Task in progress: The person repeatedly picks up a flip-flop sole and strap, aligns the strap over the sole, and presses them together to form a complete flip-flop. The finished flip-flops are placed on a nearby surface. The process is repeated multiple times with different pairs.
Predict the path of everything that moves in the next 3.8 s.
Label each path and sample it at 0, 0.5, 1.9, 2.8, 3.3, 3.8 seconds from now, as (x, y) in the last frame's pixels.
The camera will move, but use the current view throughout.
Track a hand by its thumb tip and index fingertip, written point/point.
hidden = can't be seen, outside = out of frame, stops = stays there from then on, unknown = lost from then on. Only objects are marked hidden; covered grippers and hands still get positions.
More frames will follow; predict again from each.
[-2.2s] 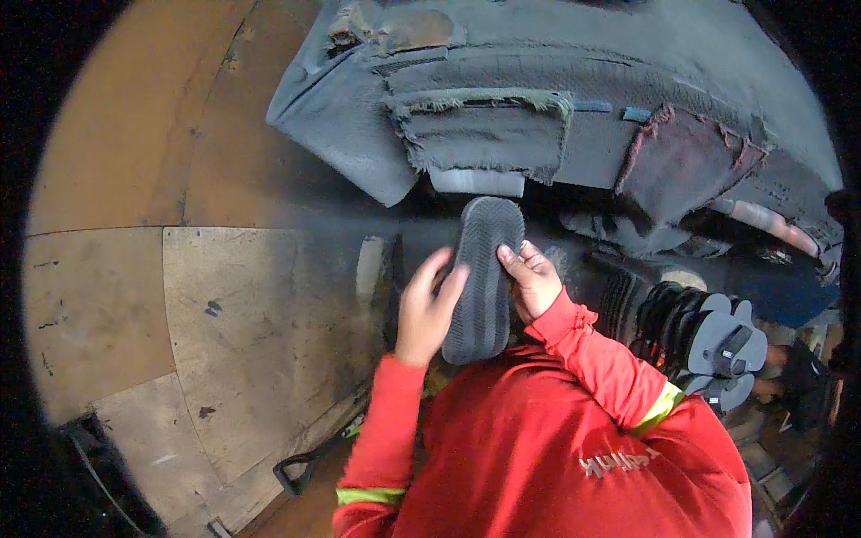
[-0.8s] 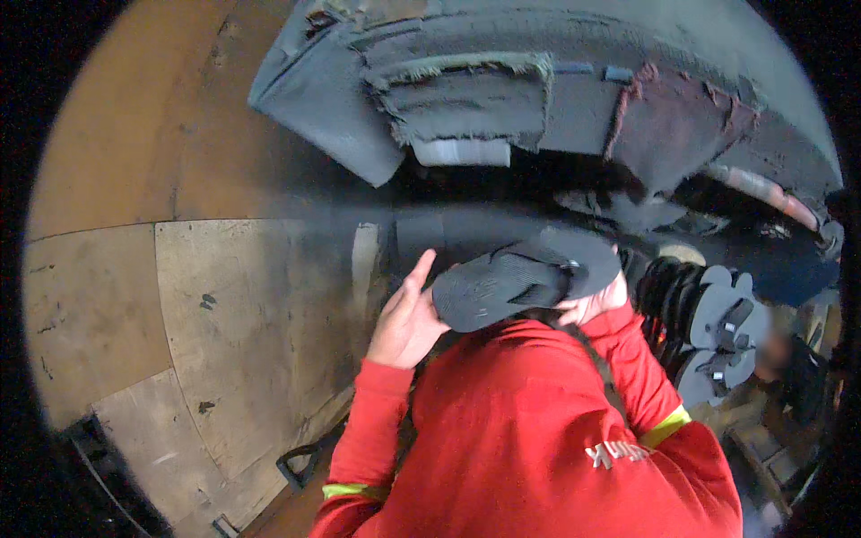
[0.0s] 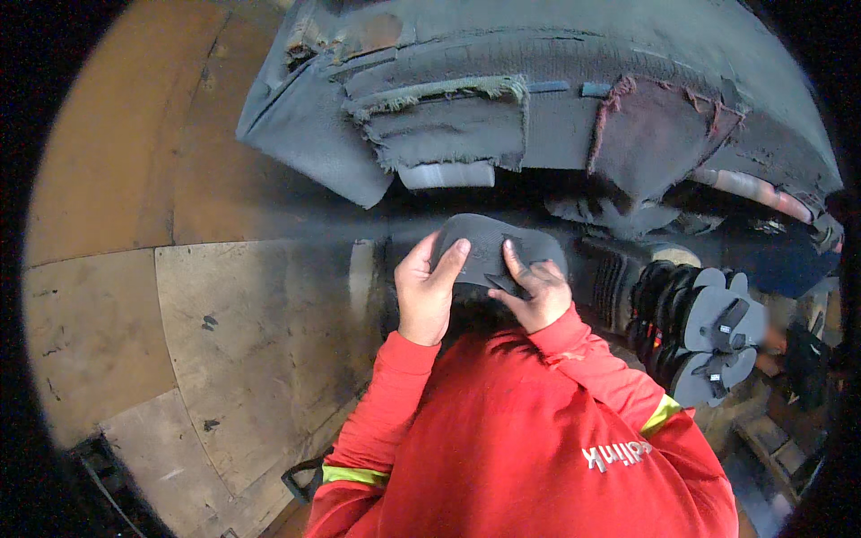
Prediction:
black flip-flop: (495, 253) (488, 228) (613, 158) (681, 12) stops
black flip-flop: hidden hidden hidden (424, 295) (443, 227) (436, 233)
left hand: (465, 244)/(462, 222) (469, 215)/(463, 197) (556, 159)/(542, 155) (418, 281)/(411, 267) (455, 213)/(447, 202) (450, 221)/(439, 203)
right hand: (495, 296)/(505, 243) (486, 268)/(491, 219) (598, 297)/(653, 229) (454, 342)/(463, 258) (450, 284)/(445, 235) (464, 287)/(451, 240)

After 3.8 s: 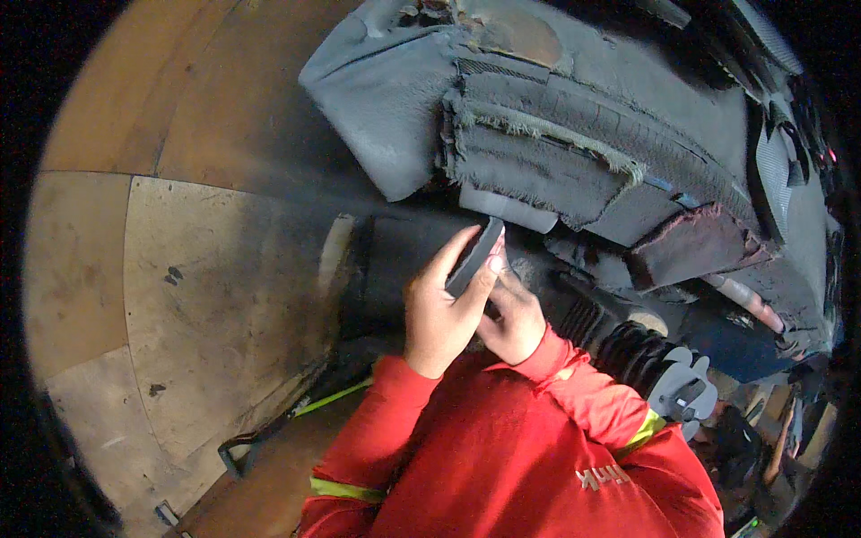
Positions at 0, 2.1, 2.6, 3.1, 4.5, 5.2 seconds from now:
black flip-flop: (475, 261) (477, 306) (488, 260) (502, 266) (453, 345) (501, 265)
left hand: (492, 254)/(483, 229) (464, 338)/(458, 307) (502, 274)/(492, 234) (502, 284)/(497, 241) (417, 439)/(396, 386) (496, 260)/(488, 234)
right hand: (469, 311)/(472, 262) (532, 258)/(509, 232) (497, 240)/(472, 244) (509, 253)/(477, 266) (485, 318)/(505, 241) (523, 258)/(498, 271)

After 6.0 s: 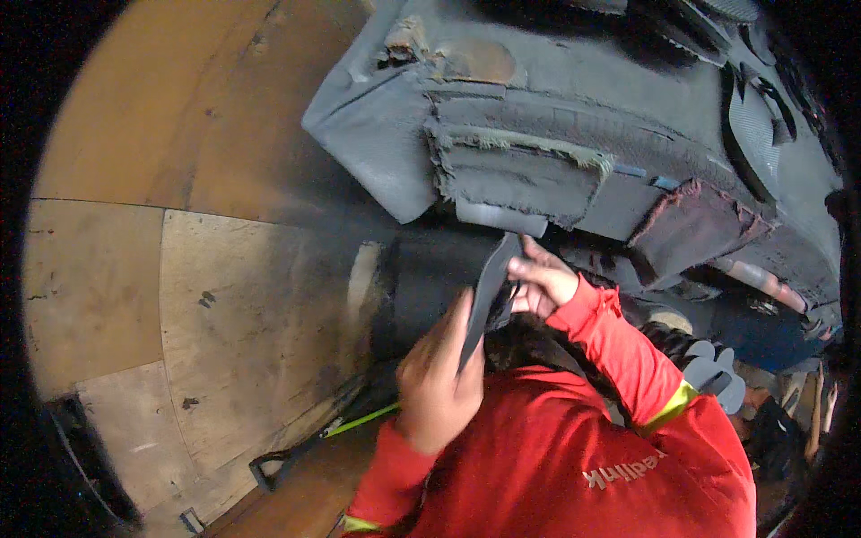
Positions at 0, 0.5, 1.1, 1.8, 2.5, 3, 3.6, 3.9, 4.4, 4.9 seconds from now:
black flip-flop: (490, 296) (487, 281) (497, 277) (484, 262) (502, 306) (509, 263) (510, 258) (523, 268) (472, 271) (497, 270)
left hand: (469, 345)/(457, 303) (505, 295)/(486, 246) (509, 307)/(487, 254) (491, 267)/(485, 242) (509, 286)/(518, 250) (517, 269)/(495, 237) (520, 241)/(506, 245) (520, 281)/(515, 253) (479, 276)/(465, 251) (507, 257)/(498, 241)
right hand: (508, 259)/(508, 231) (484, 351)/(500, 256) (492, 310)/(487, 274) (466, 338)/(461, 291) (501, 314)/(519, 246) (500, 287)/(497, 263) (498, 310)/(502, 274) (532, 288)/(518, 261) (501, 243)/(490, 227) (522, 259)/(506, 265)

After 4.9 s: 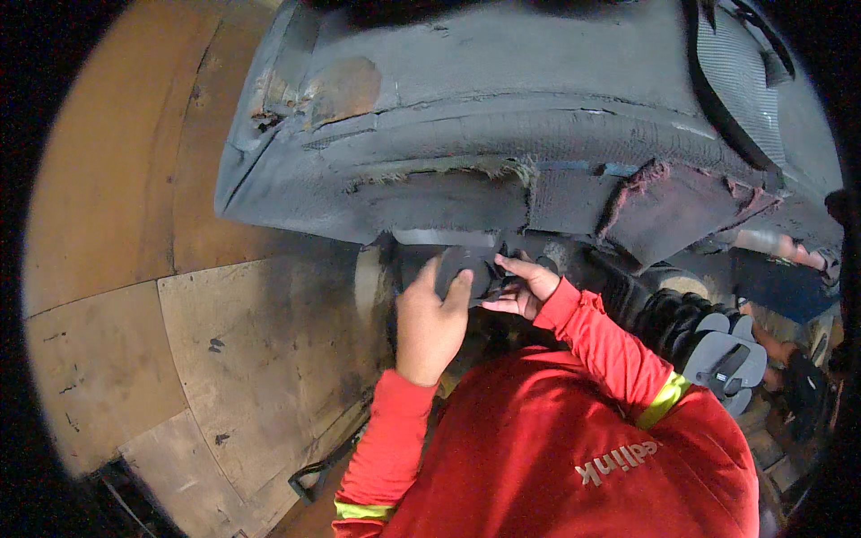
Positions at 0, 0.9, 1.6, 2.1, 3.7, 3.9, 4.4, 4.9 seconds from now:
black flip-flop: (470, 274) (443, 303) (480, 304) (434, 332) (459, 330) (472, 332) (485, 293) (442, 275)
left hand: (465, 269)/(456, 250) (430, 337)/(418, 303) (459, 361)/(429, 314) (456, 302)/(441, 254) (484, 265)/(488, 249) (482, 288)/(484, 244) (481, 323)/(476, 256) (451, 284)/(436, 256)
right hand: (499, 255)/(487, 261) (473, 274)/(473, 253) (494, 316)/(494, 252) (443, 353)/(440, 257) (469, 292)/(461, 256) (472, 312)/(472, 254) (500, 337)/(491, 258) (444, 353)/(430, 303)

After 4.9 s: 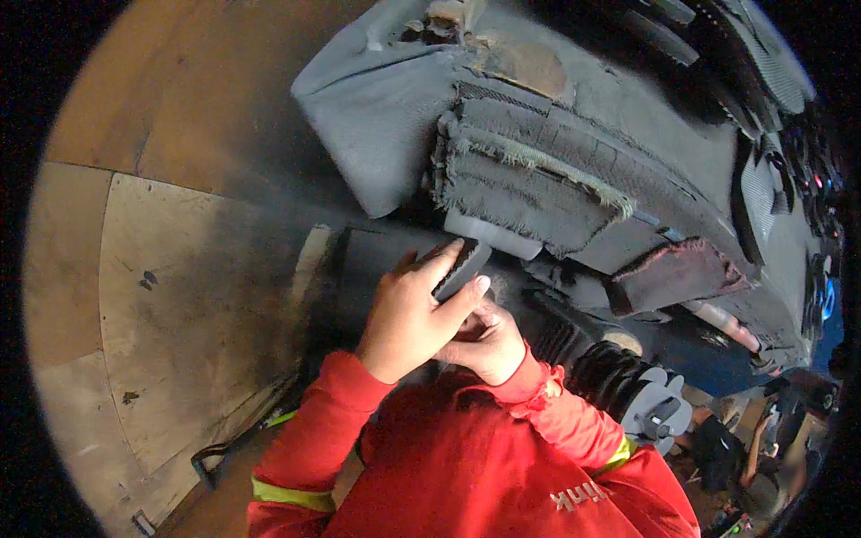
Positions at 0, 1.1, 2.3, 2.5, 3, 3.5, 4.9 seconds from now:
black flip-flop: (461, 273) (466, 281) (497, 289) (467, 291) (409, 405) (435, 299) (436, 288)
left hand: (478, 284)/(462, 252) (483, 292)/(470, 256) (439, 306)/(440, 277) (385, 341)/(386, 304) (393, 328)/(429, 322) (412, 359)/(383, 306) (431, 347)/(409, 293)
right hand: (435, 354)/(433, 298) (452, 334)/(455, 289) (468, 334)/(439, 295) (436, 350)/(388, 329) (430, 449)/(427, 407) (497, 282)/(476, 271) (511, 256)/(479, 248)

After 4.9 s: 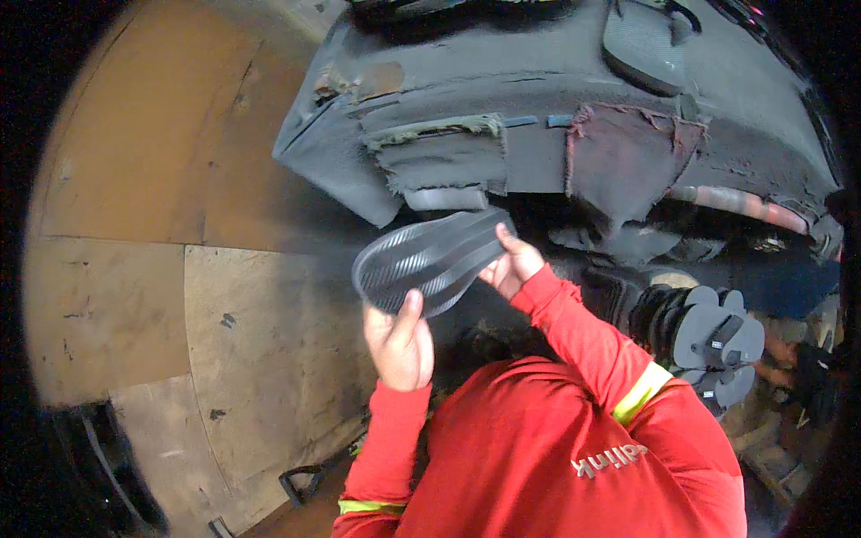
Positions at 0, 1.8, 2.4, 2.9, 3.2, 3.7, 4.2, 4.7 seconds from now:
black flip-flop: (430, 260) (475, 292) (482, 270) (463, 248) (506, 248) (452, 247) (402, 304) (486, 197)
left hand: (418, 295)/(394, 260) (383, 316)/(385, 287) (454, 253)/(454, 238) (468, 228)/(455, 221) (466, 245)/(463, 231) (400, 266)/(392, 247) (342, 382)/(323, 360) (451, 207)/(449, 191)
right hand: (500, 221)/(476, 226) (538, 293)/(508, 307) (483, 318)/(490, 258) (451, 304)/(467, 253) (515, 293)/(496, 239) (471, 295)/(427, 245) (417, 339)/(361, 330) (509, 304)/(512, 267)

